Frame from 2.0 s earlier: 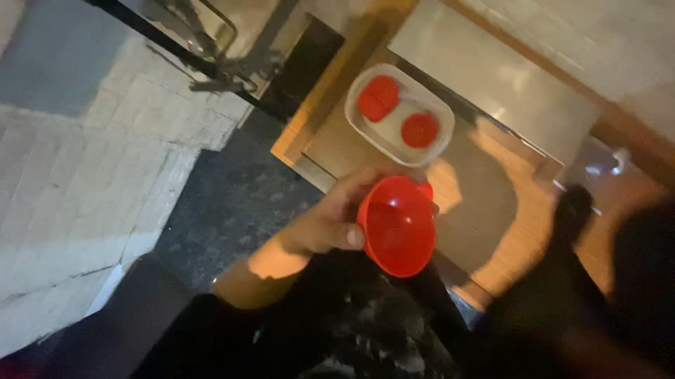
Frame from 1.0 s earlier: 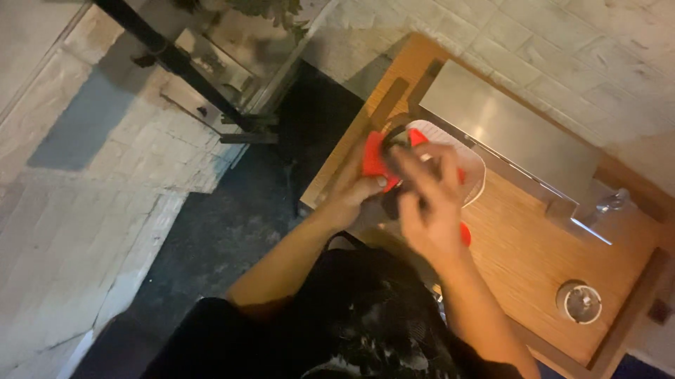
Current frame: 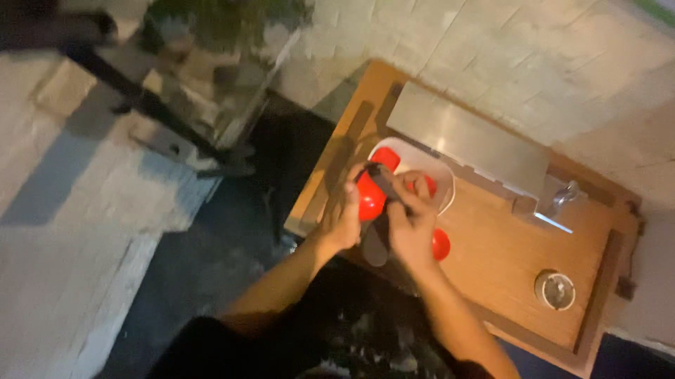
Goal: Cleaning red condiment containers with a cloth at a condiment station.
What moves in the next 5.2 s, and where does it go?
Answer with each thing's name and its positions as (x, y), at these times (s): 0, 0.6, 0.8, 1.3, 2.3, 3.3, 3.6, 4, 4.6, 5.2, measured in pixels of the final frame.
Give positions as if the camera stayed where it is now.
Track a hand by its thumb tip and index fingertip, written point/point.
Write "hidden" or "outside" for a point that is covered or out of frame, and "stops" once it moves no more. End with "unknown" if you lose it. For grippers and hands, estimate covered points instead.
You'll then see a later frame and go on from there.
round red plastic bowl: (369, 196) (400, 181) (411, 190) (471, 238) (478, 248) (420, 291) (411, 291) (405, 282) (416, 260) (452, 273)
dark gray cloth: (379, 211) (405, 225) (406, 231) (495, 256) (494, 278) (429, 269) (433, 276) (427, 277) (439, 281) (474, 266)
left hand: (352, 183)/(373, 167) (418, 226)/(392, 168) (410, 220)/(401, 174) (470, 220)/(496, 206) (464, 229)/(492, 224) (406, 268)/(422, 262) (391, 261)/(410, 255) (386, 255)/(412, 253) (404, 248)/(413, 238) (451, 275)/(431, 241)
right hand: (391, 203)/(381, 172) (418, 231)/(413, 196) (421, 247)/(423, 215) (500, 258)/(500, 219) (488, 294)/(491, 260) (442, 280)/(422, 260) (440, 301)/(420, 270) (436, 301)/(419, 264) (444, 276)/(440, 248) (464, 282)/(468, 255)

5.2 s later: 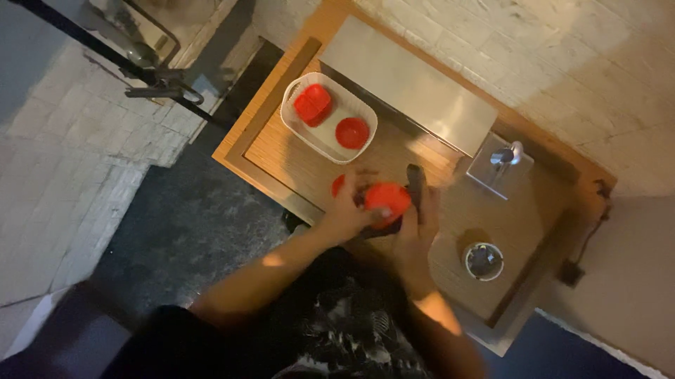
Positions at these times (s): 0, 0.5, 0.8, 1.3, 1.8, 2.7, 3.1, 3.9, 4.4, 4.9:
round red plastic bowl: (387, 203) (371, 179) (383, 186) (381, 175) (381, 186) (379, 186) (388, 183) (384, 178) (382, 182) (377, 175)
dark gray cloth: (409, 198) (369, 221) (374, 232) (390, 208) (382, 211) (384, 201) (388, 211) (383, 209) (379, 212) (374, 214)
left hand: (383, 204)/(372, 172) (364, 175)/(373, 166) (380, 200)/(383, 168) (371, 165)/(386, 168) (374, 170)/(390, 164) (381, 155)/(398, 172) (383, 157)/(390, 160) (377, 157)/(393, 157) (375, 161)/(395, 162) (368, 165)/(381, 156)
right hand: (398, 213)/(404, 186) (378, 207)/(373, 188) (382, 198)/(379, 180) (383, 198)/(379, 180) (383, 209)/(373, 194) (387, 199)/(381, 188) (394, 192)/(390, 182) (382, 194)/(379, 181) (382, 192)/(380, 179) (380, 195)/(375, 183)

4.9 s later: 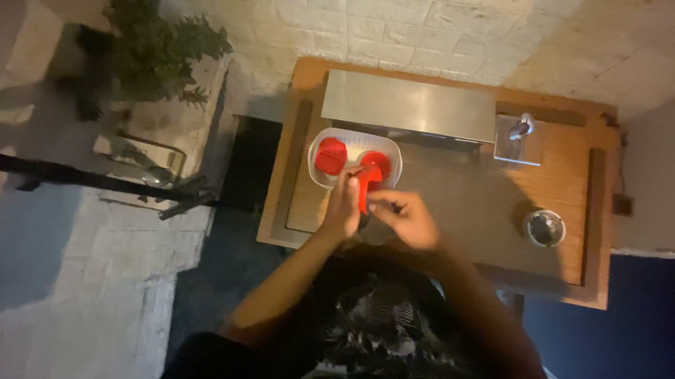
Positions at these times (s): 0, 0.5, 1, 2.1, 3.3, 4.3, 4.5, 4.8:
round red plastic bowl: (367, 187) (374, 193) (371, 190) (379, 187) (324, 223) (337, 183) (346, 178) (355, 203)
dark gray cloth: (377, 224) (385, 220) (375, 224) (394, 219) (343, 200) (374, 216) (378, 223) (409, 229)
left hand: (355, 180)/(367, 169) (365, 173)/(379, 169) (361, 171)/(378, 170) (390, 196)/(377, 158) (320, 187)/(350, 195) (361, 209)/(356, 179) (366, 208)/(359, 179) (367, 232)/(358, 201)
right hand: (376, 205)/(369, 195) (382, 204)/(374, 195) (383, 203)/(375, 195) (398, 190)/(388, 177) (351, 217)/(331, 203) (385, 205)/(378, 191) (387, 215)/(380, 204) (425, 215)/(416, 207)

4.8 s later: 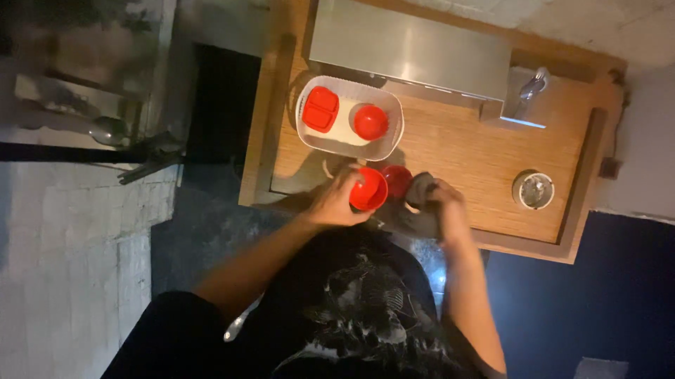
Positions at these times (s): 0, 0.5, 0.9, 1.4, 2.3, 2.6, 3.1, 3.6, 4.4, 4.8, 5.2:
round red plastic bowl: (367, 189) (384, 185) stops
round red plastic bowl: (370, 122) (370, 122) (370, 122) (368, 137) (459, 234) (498, 234) (506, 194) (516, 175) (391, 222) (382, 212) (391, 208)
dark gray cloth: (416, 206) (435, 201) (419, 177) (413, 165) (472, 209) (489, 181) (490, 166) (434, 223) (404, 177) (403, 202) (407, 206)
left hand: (371, 209)/(363, 177) (384, 205)/(385, 160) (382, 194)/(374, 160) (354, 134)/(355, 123) (411, 163)/(427, 155) (449, 176)/(465, 155) (448, 154)/(460, 163) (451, 182)/(440, 154) (385, 161)/(409, 181) (389, 189)/(392, 155) (390, 200)/(387, 163)
right hand: (434, 192)/(424, 183) (448, 193)/(438, 187) (424, 166)/(417, 159) (418, 169)/(420, 140) (470, 195)/(483, 167) (481, 197)/(489, 172) (478, 180)/(472, 159) (431, 189)/(426, 194) (400, 200)/(391, 184) (390, 182)/(391, 170) (393, 196)/(395, 183)

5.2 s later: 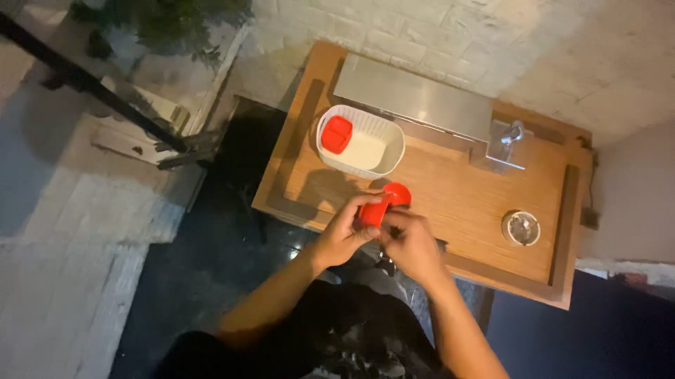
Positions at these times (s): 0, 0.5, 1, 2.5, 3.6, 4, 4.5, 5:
round red plastic bowl: (374, 212) (392, 210) (381, 202) (344, 204) (357, 207) (363, 212) (360, 209) (368, 219)
dark gray cloth: (392, 236) (414, 214) (409, 220) (364, 215) (377, 218) (383, 225) (377, 219) (396, 220)
left hand: (378, 230)/(377, 199) (392, 245)/(390, 206) (374, 225)/(362, 182) (318, 191)/(350, 181) (335, 198)/(352, 176) (367, 219)/(352, 184) (360, 223)/(358, 189) (359, 215)/(373, 202)
right hand: (381, 227)/(383, 216) (404, 217)/(409, 206) (422, 209)/(425, 191) (356, 222)/(366, 197) (386, 213)/(371, 217) (398, 211)/(385, 206) (389, 213)/(378, 213) (394, 224)/(393, 213)

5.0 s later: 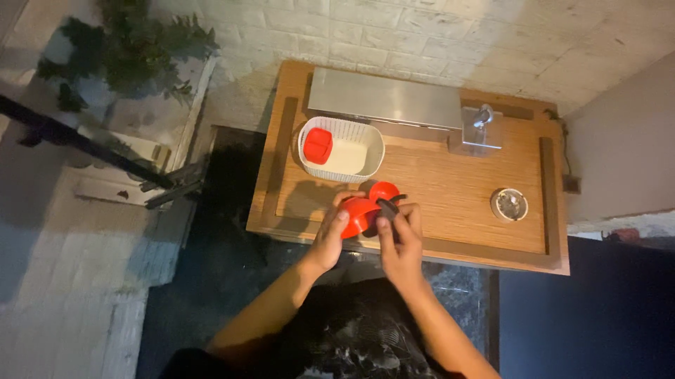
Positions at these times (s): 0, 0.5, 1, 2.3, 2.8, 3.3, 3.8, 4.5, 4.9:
round red plastic bowl: (356, 216) (368, 222) (353, 210) (378, 235) (368, 193) (378, 213) (380, 245) (374, 231) (363, 197)
dark gray cloth: (384, 214) (392, 211) (380, 210) (396, 214) (399, 199) (400, 204) (379, 227) (386, 214) (387, 213)
left hand: (347, 213)/(360, 198) (349, 219)/(372, 200) (347, 209)/(351, 193) (378, 219)/(379, 202) (366, 194)/(359, 177) (369, 205)/(366, 199) (370, 234)/(375, 204) (368, 235)/(362, 204) (354, 198)/(352, 185)
right hand: (382, 218)/(380, 207) (394, 218)/(397, 197) (379, 215)/(382, 192) (393, 220)/(388, 201) (391, 199)/(401, 175) (395, 210)/(394, 189) (386, 230)/(375, 213) (388, 219)/(383, 203) (385, 204)/(388, 190)

